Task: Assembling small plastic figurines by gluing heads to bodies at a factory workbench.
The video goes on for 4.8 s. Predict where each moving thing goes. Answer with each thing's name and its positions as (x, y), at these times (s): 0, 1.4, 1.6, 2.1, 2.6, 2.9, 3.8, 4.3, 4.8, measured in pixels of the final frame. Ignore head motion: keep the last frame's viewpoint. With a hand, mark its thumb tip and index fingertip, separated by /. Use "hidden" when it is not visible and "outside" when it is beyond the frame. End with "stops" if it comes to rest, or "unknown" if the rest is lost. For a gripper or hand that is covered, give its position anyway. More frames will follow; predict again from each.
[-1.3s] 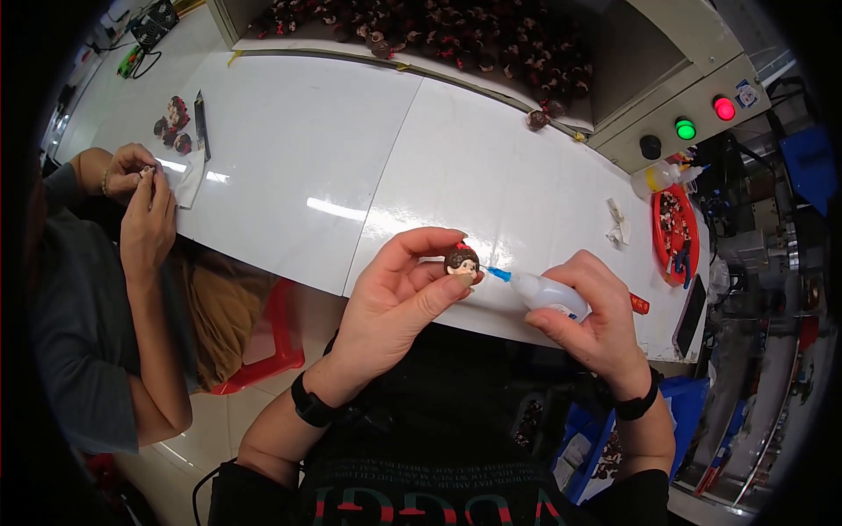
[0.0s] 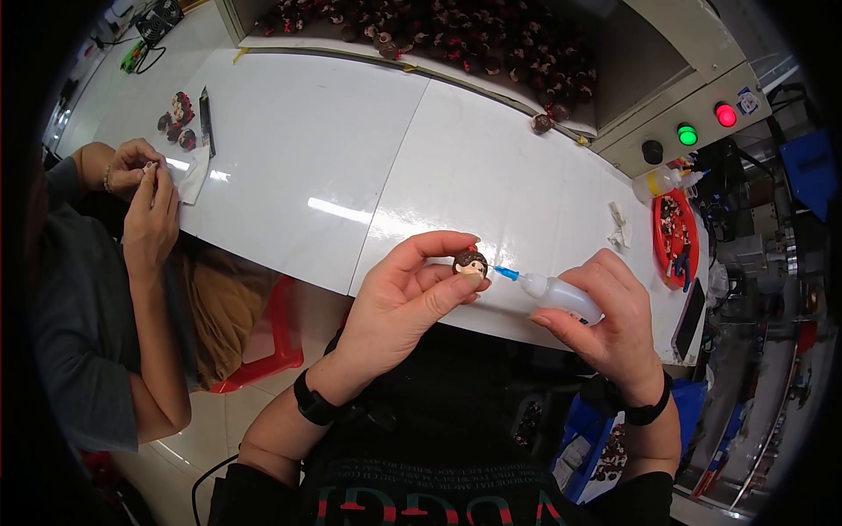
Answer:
small brown-haired plastic figurine: hidden (461, 263) (479, 281) (486, 250) (493, 259) (498, 272) (507, 289) stops
clear glue bottle with blue needle tip: (560, 297) (379, 154) (380, 171) (371, 169) stops
right hand: (535, 320)/(561, 289) (383, 172)/(383, 145) (376, 190)/(375, 159) (490, 288)/(506, 230) (490, 281)/(497, 235) (490, 297)/(495, 251) (497, 311)/(502, 268) unknown

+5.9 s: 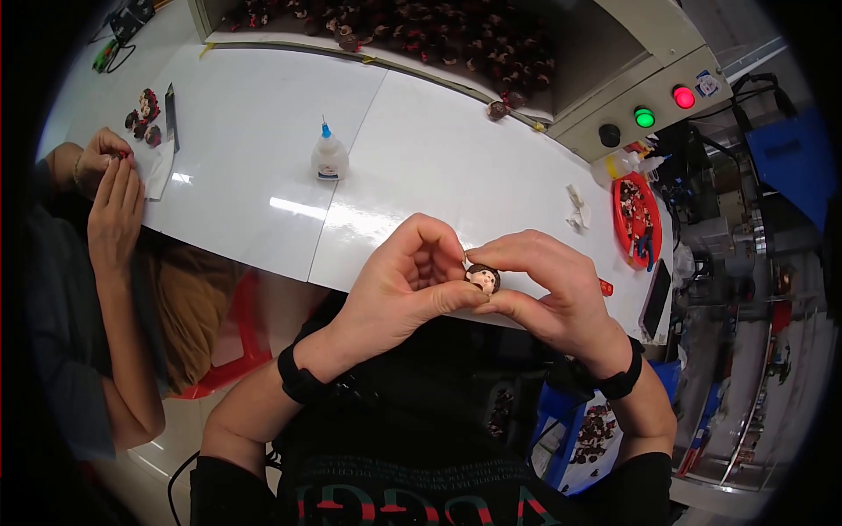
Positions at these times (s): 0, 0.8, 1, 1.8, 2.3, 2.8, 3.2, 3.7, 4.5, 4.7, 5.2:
small brown-haired plastic figurine: (483, 279) (491, 291) (495, 294) (493, 294) (507, 319) (492, 318) (479, 318) stops
left hand: (477, 290)/(458, 254) (488, 308)/(482, 240) (488, 316)/(502, 254) (483, 316)/(498, 263) (497, 337)/(517, 289) (485, 336)/(498, 292) (476, 334)/(485, 290) stops
right hand: (481, 306)/(479, 257) (489, 314)/(487, 271) (493, 318)/(490, 276) (489, 318)/(488, 275) (494, 341)/(498, 298) (484, 340)/(487, 303) (476, 336)/(477, 301) (473, 338)/(480, 306) stops

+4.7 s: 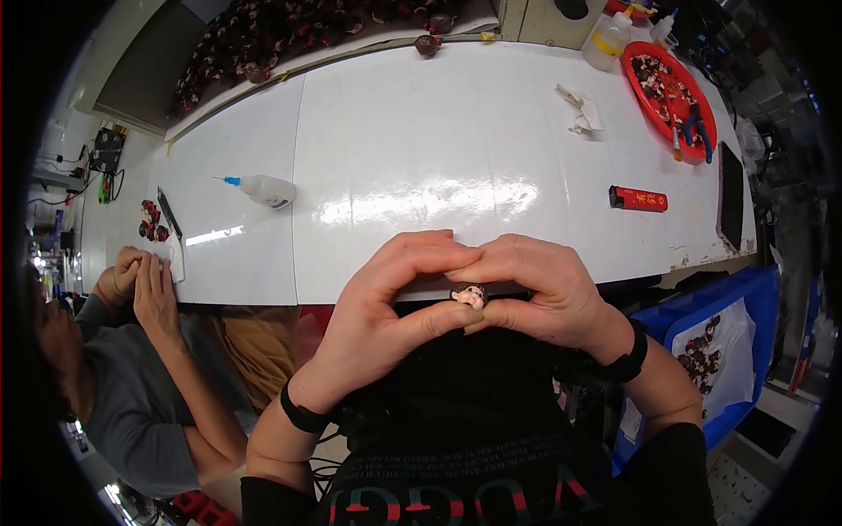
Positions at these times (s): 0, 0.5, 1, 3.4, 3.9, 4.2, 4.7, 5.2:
small brown-haired plastic figurine: (468, 296) (470, 296) hidden (472, 291) (471, 290) (473, 291) (474, 274) (479, 270)

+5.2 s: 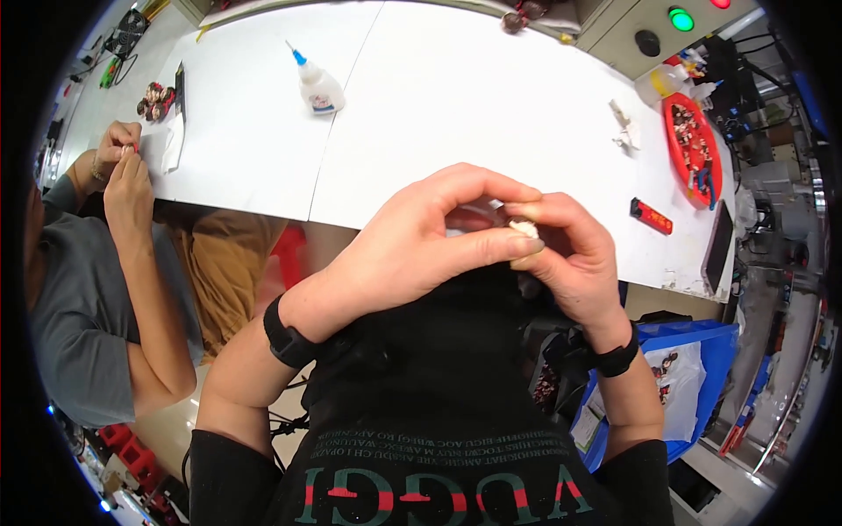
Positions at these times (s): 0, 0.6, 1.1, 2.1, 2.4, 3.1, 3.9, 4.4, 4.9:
small brown-haired plastic figurine: (524, 230) (523, 218) (513, 201) (508, 208) (510, 209) (508, 231) stops
left hand: (518, 243)/(529, 197) (501, 218)/(507, 179) (492, 186)/(504, 174) (496, 194)/(500, 190) (497, 194)/(501, 191) (491, 232)/(497, 218) stops
right hand: (510, 260)/(515, 211) (508, 249)/(527, 193) (535, 212)/(520, 177) (530, 217)/(516, 193) (531, 218)/(518, 196) (532, 243)/(522, 219) (528, 243)/(531, 224) (528, 244)/(529, 232) (527, 244)/(531, 232)

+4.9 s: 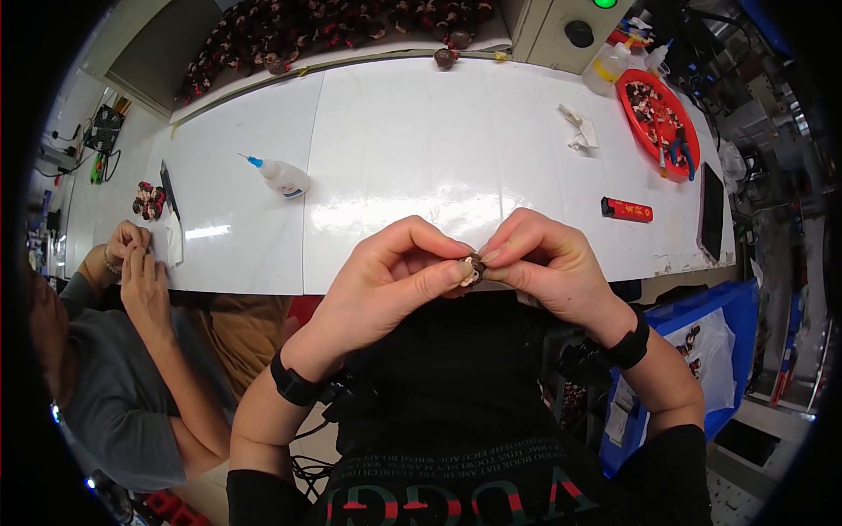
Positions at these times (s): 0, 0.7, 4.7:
small brown-haired plastic figurine: (471, 270) (472, 260) (474, 252)

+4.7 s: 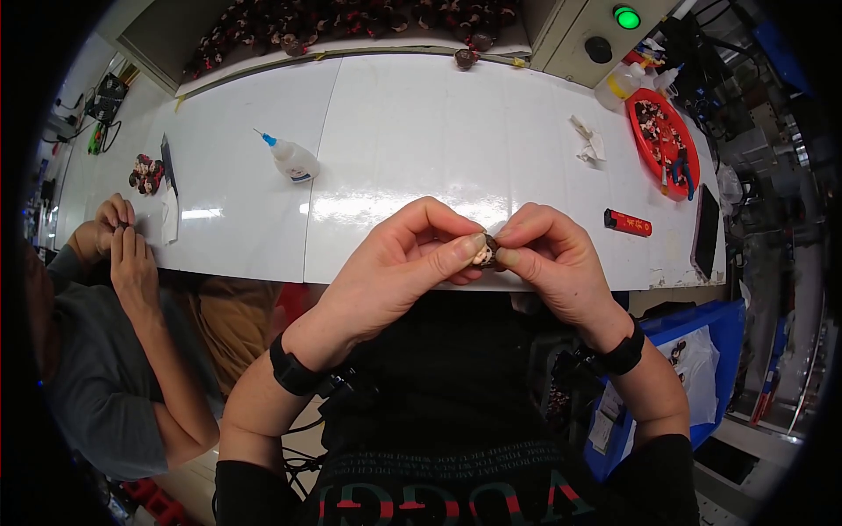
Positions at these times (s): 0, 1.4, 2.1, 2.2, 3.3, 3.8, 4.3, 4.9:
small brown-haired plastic figurine: (484, 251) (473, 252) (477, 254) (477, 254) (478, 250) (469, 254) (471, 258) (466, 252)
left hand: (468, 239)/(474, 234) (459, 246)/(469, 231) (461, 253)/(470, 233) (462, 253)/(471, 233) (463, 246)/(480, 226) (463, 275)/(464, 230) stops

